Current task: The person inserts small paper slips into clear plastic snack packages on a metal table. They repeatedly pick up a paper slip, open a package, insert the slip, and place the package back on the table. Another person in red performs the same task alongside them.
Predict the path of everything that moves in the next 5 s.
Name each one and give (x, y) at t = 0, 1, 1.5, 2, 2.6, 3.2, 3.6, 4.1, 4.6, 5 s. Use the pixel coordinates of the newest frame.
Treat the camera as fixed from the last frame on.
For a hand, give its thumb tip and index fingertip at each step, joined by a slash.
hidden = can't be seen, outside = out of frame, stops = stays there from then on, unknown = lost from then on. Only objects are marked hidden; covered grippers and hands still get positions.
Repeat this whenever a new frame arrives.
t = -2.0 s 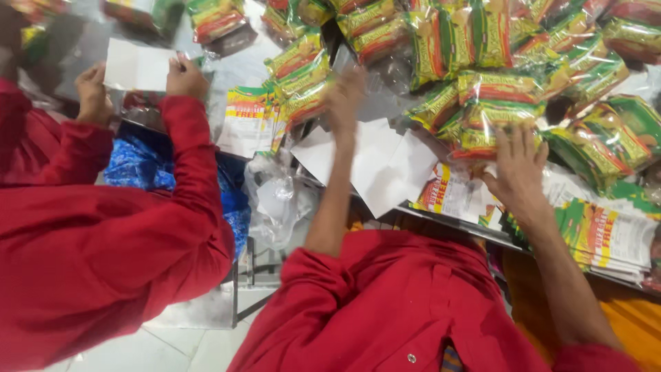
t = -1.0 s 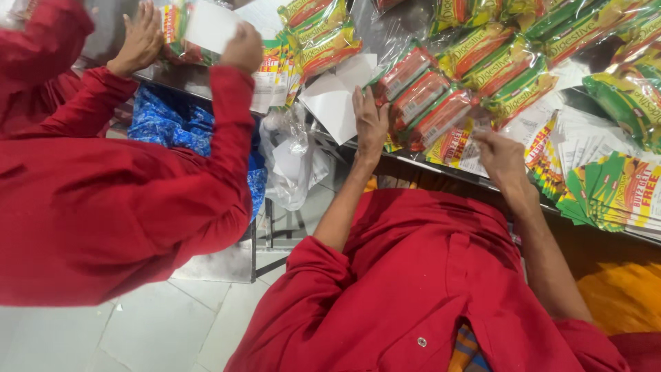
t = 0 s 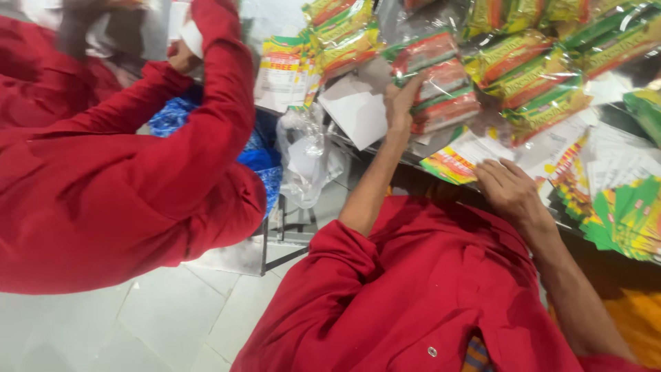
printed promotional slip: (465, 158) (506, 196) (532, 181) (516, 200) (555, 174) (514, 161) (646, 162) (469, 77) (428, 73) (428, 75)
white backing paper: hidden hidden hidden hidden hidden hidden (534, 158) (505, 174) stops
left hand: (424, 72)/(419, 80) (420, 71)/(410, 69) (470, 160)/(468, 148) (504, 151)/(506, 151) (495, 169)/(495, 170) (514, 176)/(514, 179) (485, 159)/(481, 162) (434, 106)/(442, 106) (425, 59)/(419, 57) (427, 71)/(401, 78)
right hand: (482, 179)/(478, 171) (508, 208)/(510, 200) (532, 203)/(527, 195) (561, 214)/(548, 208) (586, 177)/(606, 168) (524, 182)/(520, 177) outside (516, 102)/(511, 99) (474, 91)/(467, 88) (465, 74)/(479, 63)

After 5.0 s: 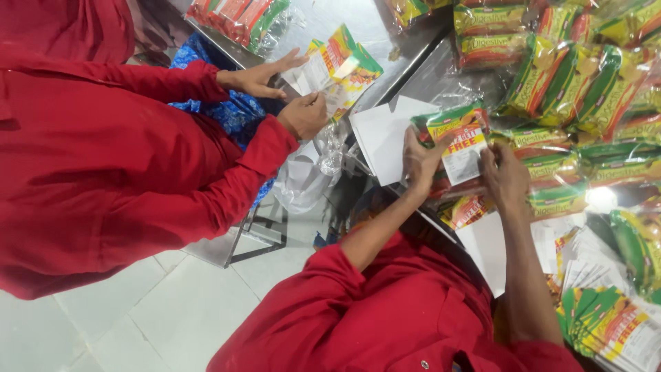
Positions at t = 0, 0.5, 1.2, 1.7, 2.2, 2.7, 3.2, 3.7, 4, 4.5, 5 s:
clear biscuit multipack: (454, 150) (375, 32) hidden hidden hidden hidden hidden hidden hidden hidden hidden
printed promotional slip: (460, 143) (368, 18) hidden hidden hidden hidden hidden hidden hidden hidden hidden
white backing paper: (485, 251) (485, 251) (492, 270) (558, 270) (507, 232) (574, 170) (379, 143) stops
clear biscuit multipack: (542, 170) (542, 170) (534, 166) (509, 158) (518, 174) (458, 152) (452, 154) stops
printed promotional slip: hidden hidden hidden hidden hidden hidden hidden (518, 249) (576, 247) (572, 246) (525, 239)
left hand: (453, 132)/(424, 127) (361, 29)/(369, 43) (542, 214)/(576, 188) (476, 146)/(465, 122) (506, 203)/(539, 165) (448, 156)/(443, 163) (443, 214)/(447, 206) (469, 218)/(470, 205) (506, 280)/(504, 259) (505, 267)/(504, 257) (498, 255)/(495, 257)
right hand: (484, 148)/(498, 141) (546, 195)/(546, 186) (496, 261)/(514, 248) (561, 283)/(570, 284) (526, 215)/(525, 212) (546, 191)/(551, 180) (477, 201)/(486, 191) (539, 262)/(547, 272) (572, 287)/(575, 287) (549, 268)/(553, 266) (510, 270)/(530, 264)

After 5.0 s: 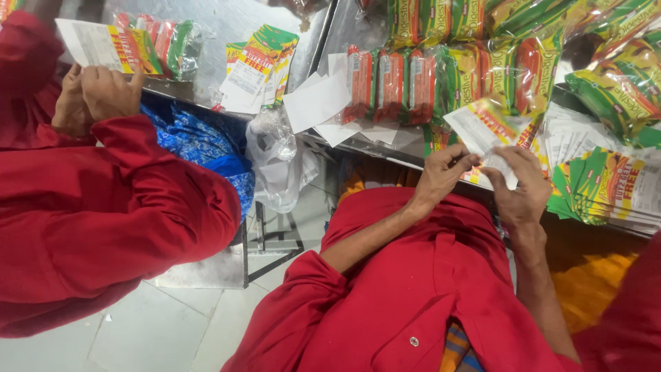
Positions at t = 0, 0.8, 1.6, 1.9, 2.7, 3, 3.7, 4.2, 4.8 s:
clear biscuit multipack: (393, 86) (393, 86) (391, 98) (391, 94) (386, 104) (392, 122) (391, 104) (367, 54) hidden
printed promotional slip: (491, 132) (609, 155) (406, 86) (387, 86) (393, 105) (397, 94) (399, 102) (372, 52) hidden
left hand: (475, 159)/(474, 163) (438, 158)/(439, 158) (365, 105)/(347, 106) (372, 104)/(358, 96) (379, 97)/(381, 91) (369, 73)/(367, 69) (382, 97)/(363, 97) (342, 40)/(321, 19) (397, 30)/outside
right hand: (487, 166)/(501, 151) (638, 169)/(638, 164) (404, 116)/(407, 104) (379, 120)/(381, 110) (411, 108)/(417, 99) (431, 101)/(438, 92) (414, 108)/(437, 94) (464, 92)/(462, 85) (634, 100)/outside

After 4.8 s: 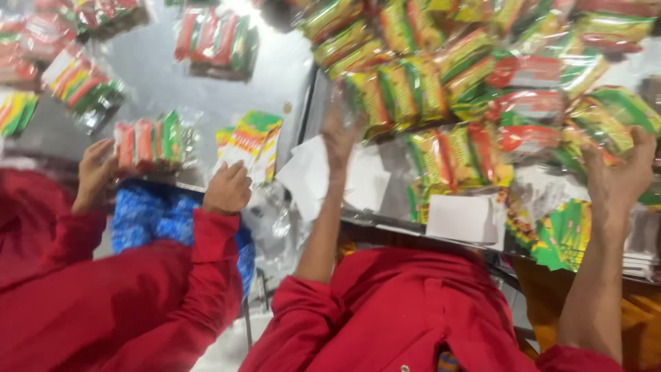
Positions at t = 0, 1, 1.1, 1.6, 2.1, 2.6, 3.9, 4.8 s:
clear biscuit multipack: (460, 157) (329, 108) (289, 86) (201, 96) (201, 96) (201, 96) (201, 96) hidden
clear biscuit multipack: (398, 95) (273, 73) (229, 79) (125, 84) (125, 84) (125, 84) hidden hidden
clear biscuit multipack: (527, 105) (329, 32) (283, 28) (191, 46) (191, 46) (191, 46) hidden hidden
clear biscuit multipack: hidden hidden (487, 90) (487, 90) (487, 90) (487, 90) (487, 90) (395, 164)
left hand: (369, 116)/(341, 91) (338, 119)/(337, 104) (286, 89)/(272, 68) (350, 93)/(335, 75) (427, 183)/(420, 160) (434, 209)/(431, 183) (439, 220)/(444, 207) (403, 195)/(395, 164)
right hand: (590, 157)/(625, 140) (327, 21)/outside (287, 23)/outside outside (538, 170)/(540, 159) (509, 200)/(508, 186) (488, 174)/(499, 145) (464, 138)/(465, 126)

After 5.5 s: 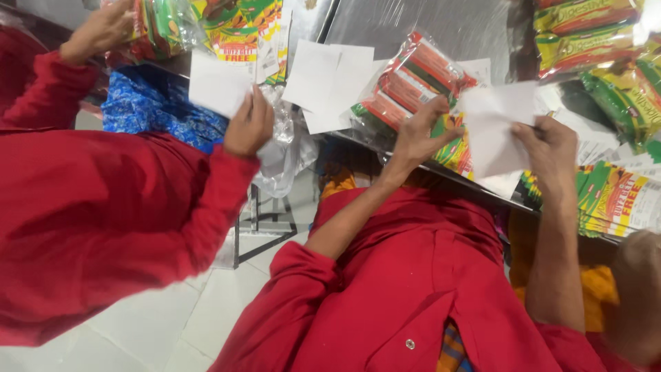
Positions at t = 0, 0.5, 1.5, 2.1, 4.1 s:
white backing paper: (501, 128) (336, 81) (346, 85) (346, 85) hidden
clear biscuit multipack: (415, 88) (413, 93) (413, 93) (413, 93) outside
printed promotional slip: (475, 160) (480, 162) (506, 123) (470, 137) outside
left hand: (459, 130)/(449, 103) (324, 80)/(307, 68) (471, 158)/(471, 161) (475, 163)/(475, 158) (319, 16)/outside
right hand: (511, 129)/(511, 126) (486, 155)/(497, 147) (519, 150)/(540, 138) (502, 159)/(497, 155) (482, 64)/(481, 59)

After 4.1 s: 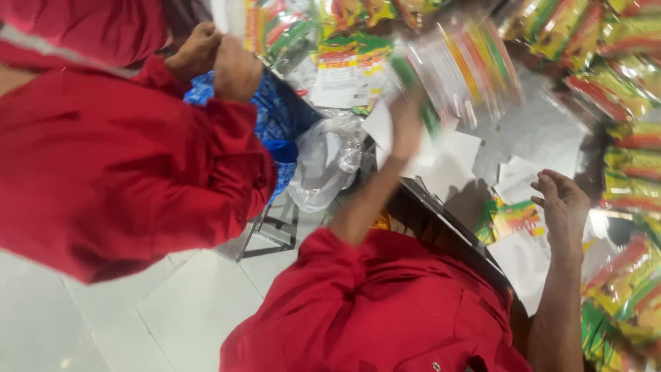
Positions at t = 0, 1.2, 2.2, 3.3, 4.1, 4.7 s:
pile of white backing papers: (429, 150) (429, 150) (444, 146) hidden (310, 154) hidden
clear biscuit multipack: hidden (624, 164) (515, 134) stops
left hand: (426, 83)/(431, 66) (504, 244)/(523, 218) (440, 168)/(422, 124) (333, 146)/(332, 136) (319, 156)/(306, 148) (484, 229)/(490, 214)
right hand: (545, 177)/(543, 171) (604, 176)/(660, 182) (439, 175)/(477, 151) (477, 192)/(474, 184) (572, 272)/(573, 266) (536, 251)/(538, 248)

